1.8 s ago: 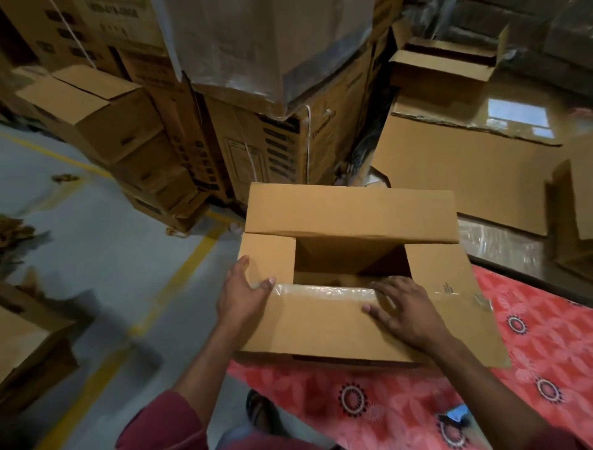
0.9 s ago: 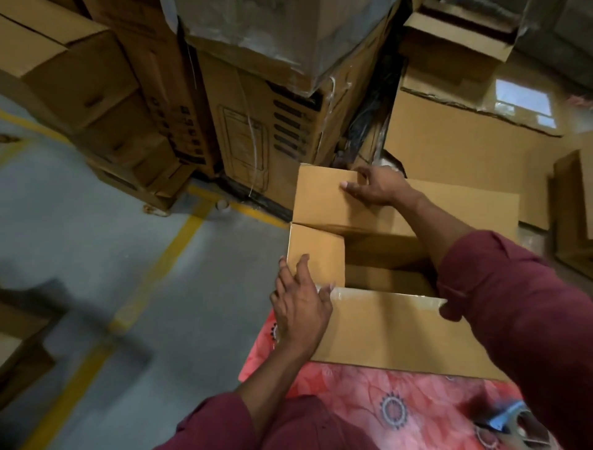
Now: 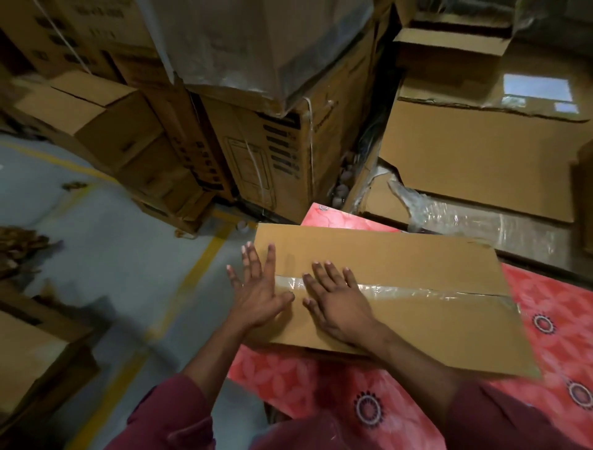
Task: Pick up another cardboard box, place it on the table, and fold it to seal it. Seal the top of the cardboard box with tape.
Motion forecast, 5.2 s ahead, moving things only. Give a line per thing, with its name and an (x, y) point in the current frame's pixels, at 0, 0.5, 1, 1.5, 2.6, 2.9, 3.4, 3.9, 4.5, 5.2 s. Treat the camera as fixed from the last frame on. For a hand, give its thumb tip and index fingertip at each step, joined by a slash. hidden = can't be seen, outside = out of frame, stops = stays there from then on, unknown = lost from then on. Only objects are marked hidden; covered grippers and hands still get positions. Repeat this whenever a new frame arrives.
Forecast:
brown cardboard box: (385, 295) (371, 304) (378, 310) (382, 304) (352, 291) (352, 291) (352, 291) (352, 291) (352, 291) (347, 287)
blue tape dispenser with clear tape roll: (507, 432) (507, 432) (504, 435) (454, 430) (287, 252) (286, 254) (276, 258) (282, 262) (283, 266) (282, 270)
left hand: (291, 293)/(268, 244) (413, 334)/(381, 287) (430, 339)/(384, 289) (382, 313)/(349, 270) (240, 248)/(246, 248) (251, 234)/(270, 253) (245, 253)/(248, 256) (237, 258)/(236, 265) (244, 271)/(249, 281) (281, 306)/(270, 255)
right hand: (307, 298)/(306, 273) (467, 348)/(456, 337) (521, 435)/(491, 406) (471, 425)/(466, 407) (298, 256)/(280, 226) (301, 261)/(280, 230) (281, 266)/(268, 227) (291, 278)/(275, 240) (278, 272)/(282, 249) (284, 277)/(279, 263)

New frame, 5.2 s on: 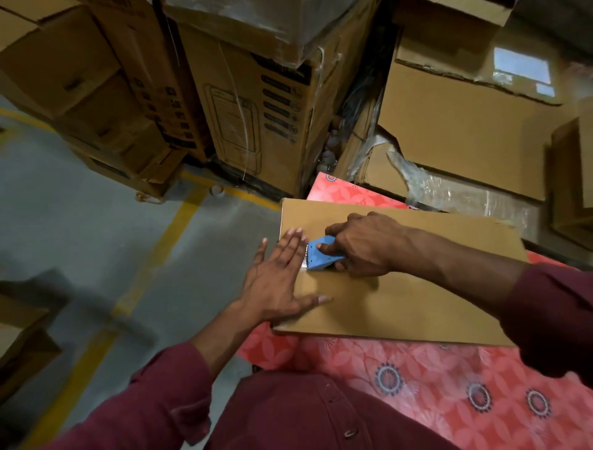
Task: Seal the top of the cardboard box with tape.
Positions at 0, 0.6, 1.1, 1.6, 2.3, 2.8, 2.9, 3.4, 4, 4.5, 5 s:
brown cardboard box: (403, 274) (401, 279) (398, 278) (406, 285) (388, 287) (385, 288) (386, 287) (380, 286) (396, 294) (412, 298) (443, 303)
blue tape dispenser with clear tape roll: (327, 254) (369, 263) (358, 265) (376, 272) (386, 279) (465, 295) (466, 294) (472, 294) (556, 330) (544, 306) (493, 358)
left hand: (326, 294)/(303, 236) (302, 283)/(292, 224) (363, 308)/(349, 248) (304, 289)/(289, 232) (398, 322)/(376, 259) (387, 325)/(370, 262) (396, 328)/(375, 261) (489, 349)/(457, 283) (492, 358)/(462, 291) (500, 365)/(466, 293) (573, 365)/(526, 294)
right hand: (333, 263)/(320, 246) (377, 276)/(363, 251) (379, 276)/(372, 265) (404, 281)/(393, 270) (414, 290)/(410, 283) (505, 309)/(490, 299) (514, 313)/(492, 301) (512, 314)/(495, 294) outside/(584, 332) (533, 350)/(521, 328) (516, 354)/(495, 340)

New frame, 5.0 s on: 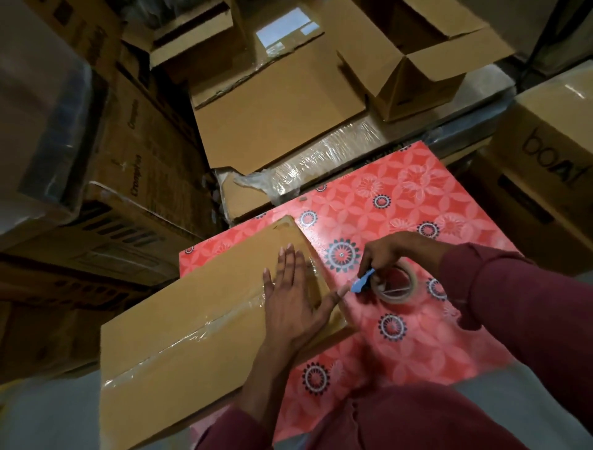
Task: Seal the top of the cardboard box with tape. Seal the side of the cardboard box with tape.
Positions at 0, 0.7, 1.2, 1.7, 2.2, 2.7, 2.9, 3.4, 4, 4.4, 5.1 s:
brown cardboard box: (218, 329) (223, 325) (219, 330) (239, 273) (247, 233) stops
blue tape dispenser with clear tape roll: (387, 281) (380, 278) (380, 278) (380, 278) (385, 276) (387, 298) (366, 320) (295, 334) (253, 302) (287, 287) (289, 287)
left hand: (341, 287)/(298, 249) (351, 300)/(305, 263) (345, 312)/(302, 287) (291, 354)/(289, 301) (271, 329)/(258, 288) (315, 363)/(306, 339) (306, 344)/(325, 354) (228, 357)/(256, 361) (184, 340)/(194, 350) (210, 346)/(215, 346) (217, 330)/(230, 341)
right hand: (379, 272)/(365, 272) (322, 300)/(320, 260) (304, 230)/(305, 213) (313, 267)/(324, 238) (384, 271)/(366, 252) (383, 297)/(371, 288) (375, 321)/(353, 310) (292, 365)/(265, 336) (223, 347)/(208, 302) (260, 320)/(243, 288) (263, 315)/(245, 285)

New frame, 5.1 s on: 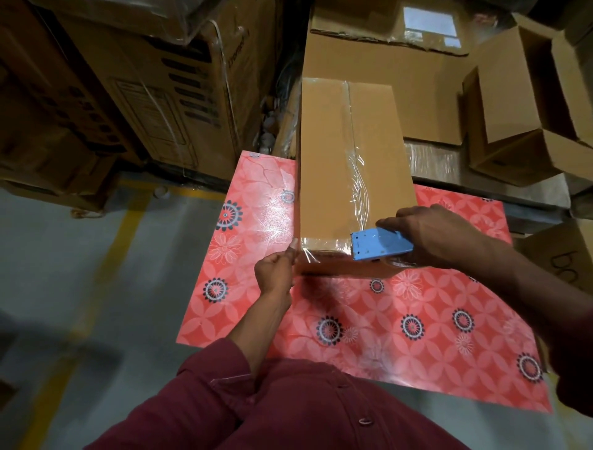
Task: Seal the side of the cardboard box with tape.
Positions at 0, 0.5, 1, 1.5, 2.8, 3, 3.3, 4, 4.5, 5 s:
brown cardboard box: (354, 174) (355, 175) (355, 178) (354, 177) (353, 177) (359, 177) (359, 184) (346, 185) stops
blue tape dispenser with clear tape roll: (383, 246) (377, 254) (443, 252) (491, 258) (448, 272) (451, 288) (443, 298) (450, 291) stops
left hand: (296, 241)/(297, 258) (326, 249)/(316, 224) (336, 281)/(331, 237) (333, 282)/(331, 238) (340, 274)/(332, 243) (373, 268)/(358, 241) (449, 275)/(438, 250) (474, 231)/(444, 241) (480, 233)/(453, 241) (437, 228)/(438, 209)
right hand: (383, 255)/(373, 221) (382, 262)/(356, 224) (458, 268)/(425, 229) (507, 276)/(474, 238) (465, 285)/(438, 260) (463, 295)/(439, 274) (448, 293)/(435, 288) (398, 276)/(424, 252) (445, 261)/(443, 255) (405, 270)/(426, 251)

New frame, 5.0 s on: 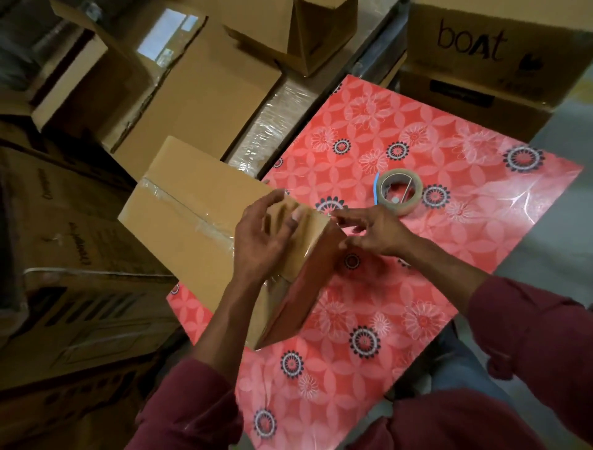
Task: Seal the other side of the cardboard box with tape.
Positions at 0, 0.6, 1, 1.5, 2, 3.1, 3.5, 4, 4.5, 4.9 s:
brown cardboard box: (232, 237) (223, 240) (221, 240) (217, 245) (213, 243) (220, 250) (212, 299) (207, 339) (204, 327) (192, 349)
left hand: (297, 212)/(283, 193) (252, 358)/(231, 308) (263, 354)/(236, 312) (268, 348)/(229, 303) (266, 333)/(235, 324) (198, 335)/(185, 319) (193, 405)/(192, 396) (282, 404)/(229, 383) (173, 445)/(151, 437) (235, 407)/(187, 427)
right hand: (339, 246)/(333, 210) (288, 310)/(275, 247) (288, 317)/(267, 278) (289, 355)/(257, 292) (261, 347)/(260, 291) (289, 253)/(303, 211) (299, 341)/(320, 333) (286, 303)/(232, 286) (245, 411)/(210, 374) (208, 299)/(199, 262)

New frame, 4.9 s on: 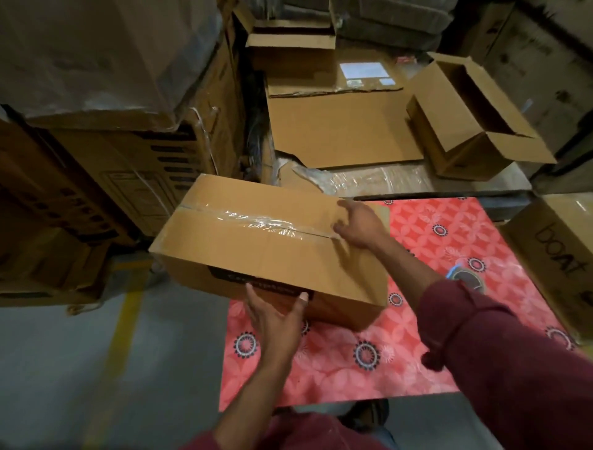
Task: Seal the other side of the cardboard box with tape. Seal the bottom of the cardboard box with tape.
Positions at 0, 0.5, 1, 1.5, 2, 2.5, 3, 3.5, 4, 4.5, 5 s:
brown cardboard box: (276, 246) (300, 239) (346, 228) (344, 220) stops
blue tape dispenser with clear tape roll: (466, 279) (466, 279) (466, 279) (460, 286) (464, 260) (409, 227) (338, 280) (377, 288) (391, 286) (390, 286) (386, 288)
left hand: (306, 296)/(250, 282) (310, 266)/(291, 258) (332, 224)/(288, 218) (393, 237)/(365, 223) (439, 245)/(438, 240) (348, 228)/(389, 246) (312, 282)/(321, 284) (281, 309)/(284, 313) (297, 302)/(293, 316) (286, 299)/(291, 314) (304, 305)/(305, 315)
right hand: (331, 226)/(340, 202) (358, 241)/(386, 224) (408, 268)/(415, 257) (463, 277)/(438, 271) (469, 252)/(455, 242) (426, 230)/(412, 207) (340, 301)/(325, 246) (391, 312)/(359, 259) (405, 300)/(373, 259) (404, 296)/(374, 258) (403, 307)/(369, 262)

